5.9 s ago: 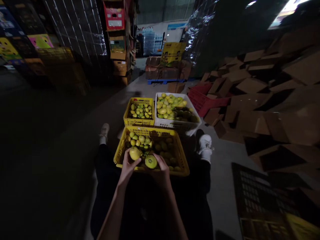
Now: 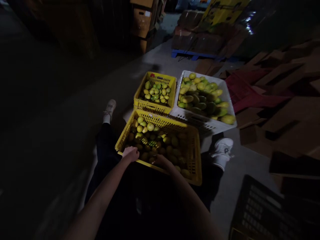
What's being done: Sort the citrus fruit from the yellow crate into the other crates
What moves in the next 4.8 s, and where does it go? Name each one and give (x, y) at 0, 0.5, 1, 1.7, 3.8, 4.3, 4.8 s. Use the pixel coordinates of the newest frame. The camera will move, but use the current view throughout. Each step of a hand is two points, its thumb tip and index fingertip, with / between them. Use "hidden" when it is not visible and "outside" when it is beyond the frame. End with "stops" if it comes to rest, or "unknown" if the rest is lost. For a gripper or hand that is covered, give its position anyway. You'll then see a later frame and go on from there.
large yellow citrus fruit: hidden hidden (162, 155) (155, 157) (163, 174) (163, 174) (164, 170)
left hand: (138, 151)/(137, 153) (138, 151)/(137, 152) (138, 151)/(136, 152) (143, 148)/(141, 145) (144, 166)/(148, 160) (142, 156)/(147, 170) (151, 165)/(149, 161)

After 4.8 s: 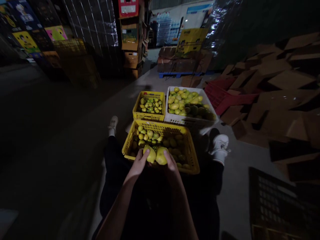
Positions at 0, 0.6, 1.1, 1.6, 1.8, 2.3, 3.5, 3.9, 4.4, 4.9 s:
large yellow citrus fruit: (162, 156) (162, 153) (164, 152) (166, 151) (167, 151) (171, 151) (161, 156) (168, 162) (167, 152) (167, 142)
yellow oval citrus fruit: (150, 155) (147, 151) (145, 148) (147, 143) (146, 144) (150, 143) (144, 152) (149, 151) (153, 150) (150, 136)
left hand: (150, 150)/(149, 151) (151, 157)/(147, 145) (144, 151)/(142, 142) (143, 144)/(142, 137) (146, 147)/(146, 141) (147, 144)/(149, 141) (141, 146)/(147, 151) unknown
right hand: (164, 152)/(161, 150) (156, 157)/(166, 147) (167, 156)/(168, 148) unknown

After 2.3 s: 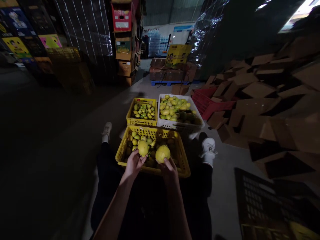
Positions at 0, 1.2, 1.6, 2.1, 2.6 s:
large yellow citrus fruit: (163, 155) (153, 160) (160, 166) (159, 156) (158, 146)
yellow oval citrus fruit: (143, 148) (137, 157) (142, 156) (146, 155) (143, 141)
left hand: (139, 149)/(141, 145) (134, 151)/(140, 156) unknown
right hand: (164, 158)/(163, 154) (154, 161)/(151, 158) (161, 167)/(159, 166) unknown

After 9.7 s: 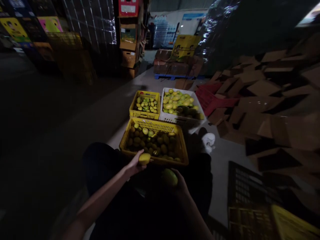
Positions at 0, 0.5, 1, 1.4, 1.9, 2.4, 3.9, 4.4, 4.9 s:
small bright yellow citrus fruit: (145, 159) (152, 128) (154, 114) (159, 119) (160, 117) (155, 120) (155, 123) (157, 117) (156, 117)
large green and yellow citrus fruit: (170, 178) (178, 131) (171, 122) (175, 119) (171, 119) (164, 126) (164, 125) (167, 119) (167, 119)
left hand: (143, 150)/(148, 158) (151, 122)/(157, 128) (158, 118)/(154, 112) (162, 123)/(158, 116) (164, 120)/(160, 114) (152, 115)/(157, 122) (156, 117)/(157, 124) (160, 121)/(154, 115) (154, 116)/(154, 115)
right hand: (168, 168)/(166, 169) (180, 126)/(176, 128) (166, 124)/(171, 119) (170, 121)/(177, 116) (169, 120)/(174, 116) (166, 118)/(158, 125) (167, 123)/(163, 123) (162, 122)/(170, 117) (168, 120)/(168, 116)

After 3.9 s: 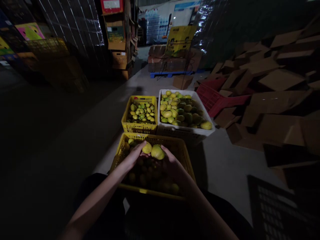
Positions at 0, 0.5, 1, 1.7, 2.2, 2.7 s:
large green and yellow citrus fruit: (158, 152) (161, 146) (161, 146) (159, 150) (162, 149) (157, 146)
left hand: (147, 140)/(150, 148) (151, 150)/(144, 140) (143, 144)/(145, 138) (148, 147)/(149, 146) (145, 147)/(145, 145) (145, 146)/(145, 144)
right hand: (162, 151)/(158, 148) (155, 151)/(165, 141) (163, 149)/(162, 140) (158, 151)/(155, 148) (163, 146)/(158, 143) (163, 145)/(158, 142)

